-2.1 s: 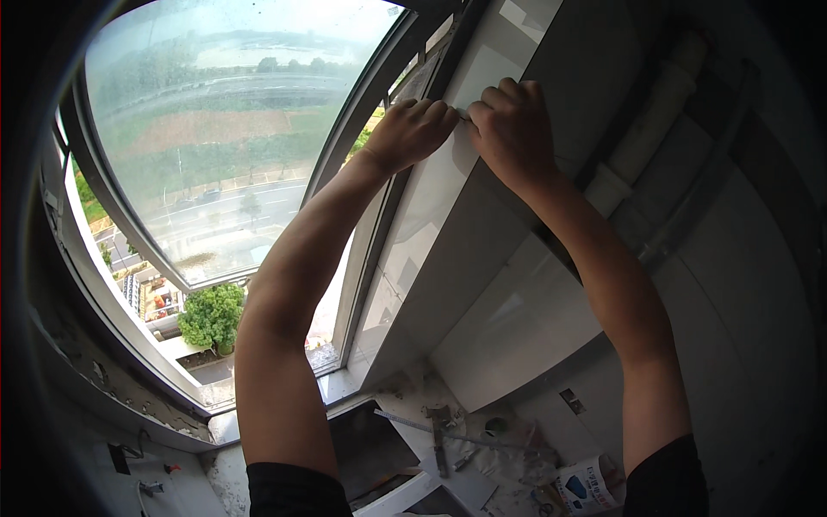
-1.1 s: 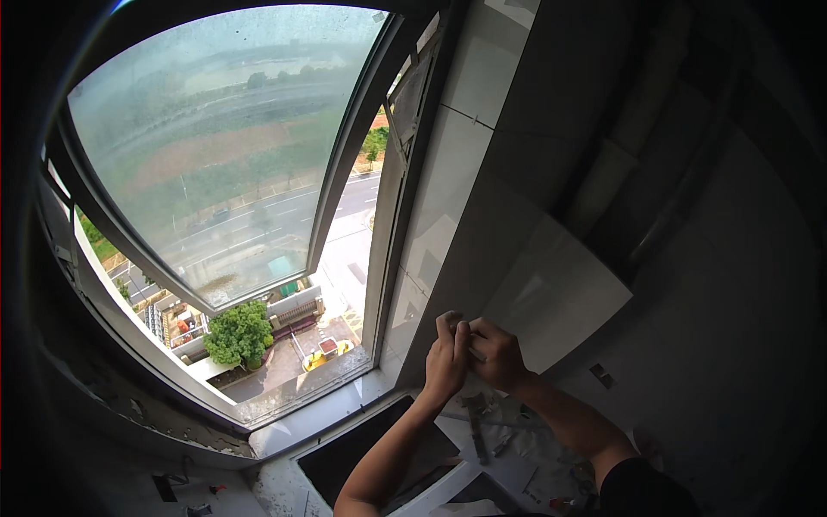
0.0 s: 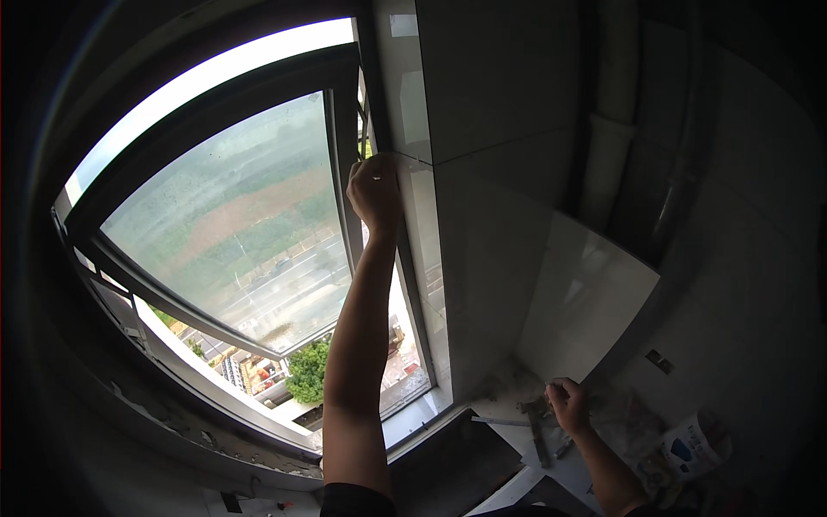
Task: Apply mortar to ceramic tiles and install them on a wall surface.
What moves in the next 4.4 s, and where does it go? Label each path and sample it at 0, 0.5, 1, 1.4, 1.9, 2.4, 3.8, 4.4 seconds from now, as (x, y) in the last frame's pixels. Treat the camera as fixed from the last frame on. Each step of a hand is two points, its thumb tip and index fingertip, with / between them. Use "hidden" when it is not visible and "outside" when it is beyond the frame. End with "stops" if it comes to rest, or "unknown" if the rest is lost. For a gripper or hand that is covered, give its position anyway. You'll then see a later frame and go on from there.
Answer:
left hand: (387, 159)/(389, 154) (389, 154)/(390, 155) (407, 110)/(378, 83) (419, 39)/(386, 17) (431, 80)/(399, 40) (427, 104)/(402, 59) (422, 189)/(420, 160) (369, 54)/(359, 37)
right hand: (549, 386)/(549, 387) (554, 407)/(553, 411) (554, 418)/(554, 423) (557, 415)/(556, 419) (536, 423)/(537, 424) (541, 445)/(543, 446) (521, 457)/(522, 458) (523, 459)/(524, 459)

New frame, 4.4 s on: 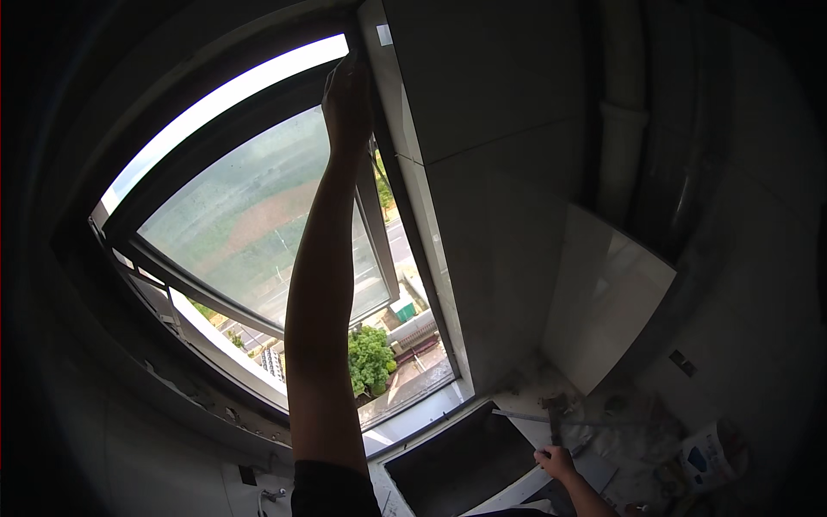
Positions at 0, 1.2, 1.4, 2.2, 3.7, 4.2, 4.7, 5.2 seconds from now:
left hand: (364, 66)/(356, 51) (419, 292)/(409, 284) (426, 498)/(423, 499) outside outside outside outside outside
right hand: (534, 455)/(536, 455) (559, 458)/(558, 458) (556, 460)/(556, 459) (546, 510)/(551, 507) (500, 498)/(503, 498) outside outside/(420, 506) (365, 465)/(359, 453)

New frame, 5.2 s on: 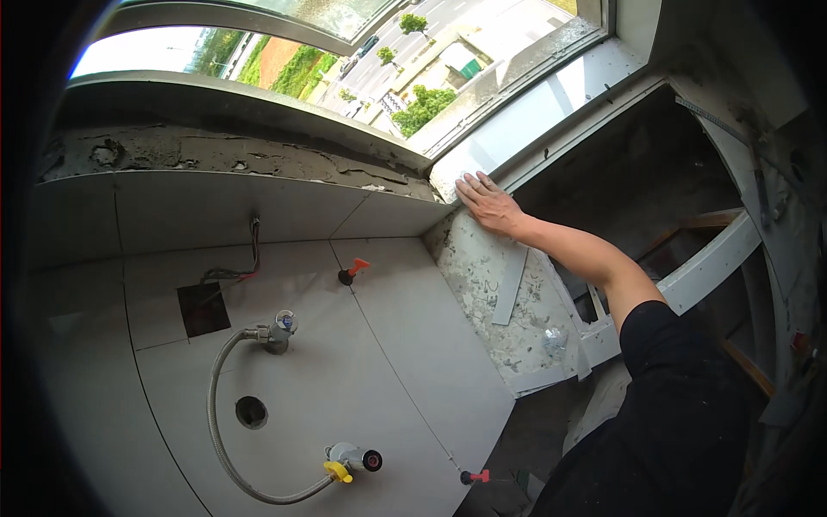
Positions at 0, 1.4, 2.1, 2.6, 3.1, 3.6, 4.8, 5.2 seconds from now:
right hand: (469, 211)/(457, 189) (450, 195)/(434, 183) (573, 306)/(573, 302) (689, 384)/(690, 384) (670, 424)/(667, 427) (717, 436)/(712, 438) (775, 425)/(770, 423) (774, 422)/(770, 422)

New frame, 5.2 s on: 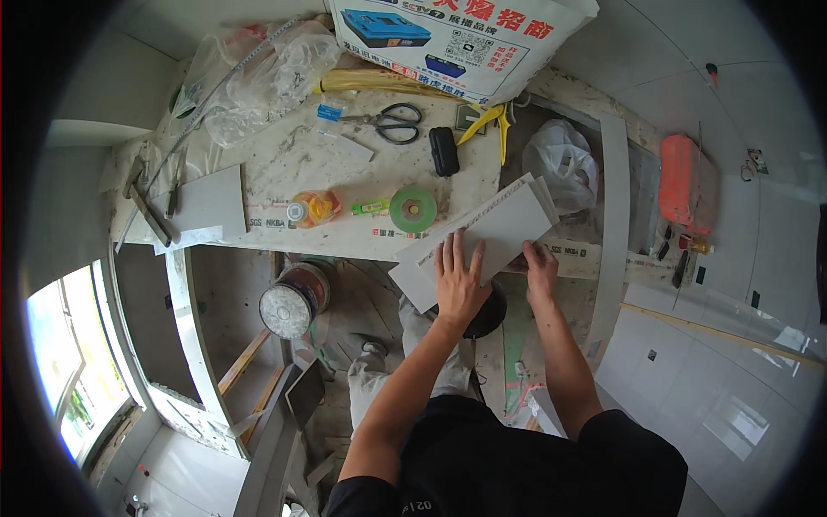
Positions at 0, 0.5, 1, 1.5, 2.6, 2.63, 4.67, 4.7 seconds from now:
plain light grey ceramic tile: (483, 238) (492, 234) (403, 275) (351, 335) (487, 236) (487, 236) (464, 244) (464, 244)
light grey ceramic tile with textured back: hidden (491, 207) (487, 236) (470, 242) (561, 291) (560, 293) (302, 409) (298, 413)
left hand: (487, 281)/(483, 238) (483, 281)/(480, 240) (398, 337)/(370, 300) (362, 381)/(332, 361) (482, 270)/(478, 239) (481, 270)/(477, 238) (259, 438)/(272, 423) (263, 443)/(273, 427)
right hand: (529, 241)/(525, 245) (525, 243)/(519, 248) (501, 258)/(506, 218) (502, 257)/(460, 224) (560, 343)/(597, 292) (558, 343)/(595, 292) (329, 442)/(276, 425) (322, 443)/(269, 431)

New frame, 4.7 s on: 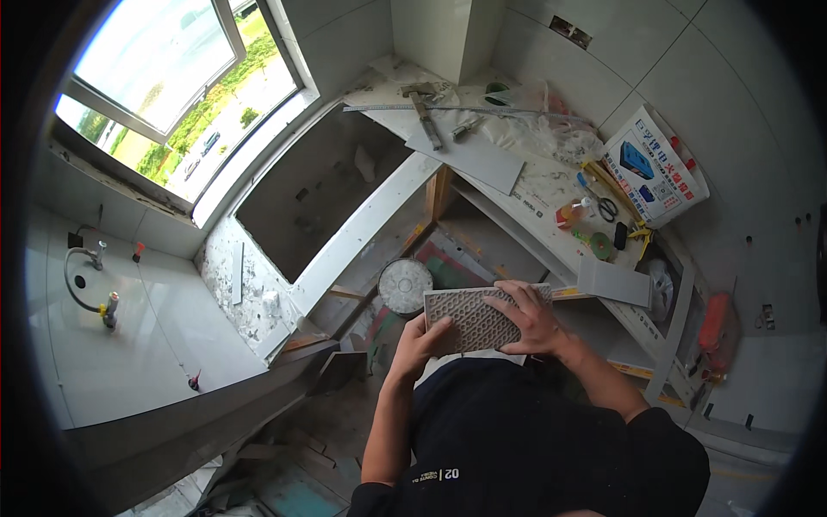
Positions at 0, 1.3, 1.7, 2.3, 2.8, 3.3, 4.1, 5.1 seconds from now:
light grey ceramic tile with textured back: (479, 319) (428, 302) (434, 317) (369, 395) (313, 391) (283, 352) (166, 207) (164, 223)
left hand: (445, 316)/(453, 314) (373, 327)/(373, 314) (399, 335)/(381, 296) (337, 424)/(332, 423) (279, 420)/(283, 415) (246, 369)/(254, 372) (149, 194)/(138, 205) (144, 213)/(134, 223)
right hand: (501, 345)/(489, 297) (480, 259)/(463, 258) (471, 293)/(459, 303) (411, 339)/(414, 373) (339, 351)/(348, 350) (305, 302)/(317, 300) (364, 214)/(367, 204) (368, 216)/(370, 206)

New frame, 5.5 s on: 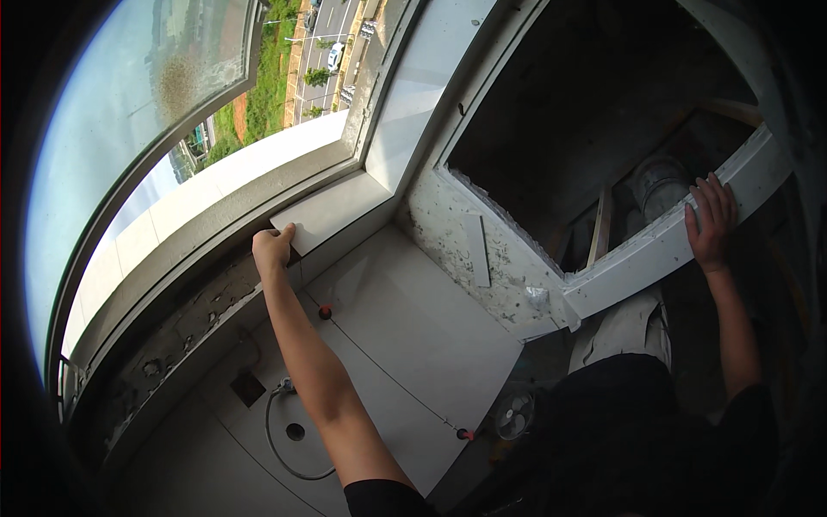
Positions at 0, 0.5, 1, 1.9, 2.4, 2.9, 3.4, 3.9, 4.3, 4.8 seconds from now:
light grey ceramic tile with textured back: (331, 211) (330, 213) (331, 212) (331, 214) (330, 216) (327, 211) (399, 234) (584, 332) (632, 396) (693, 389)
left hand: (292, 223)/(284, 244) (289, 231)/(278, 242) (284, 231)/(270, 238) (281, 235)/(270, 241) (281, 235)/(271, 241) (288, 223)/(277, 230) (338, 318)/(333, 299) (494, 306)/(498, 285) (555, 361)/(563, 342) (652, 379)/(651, 351)

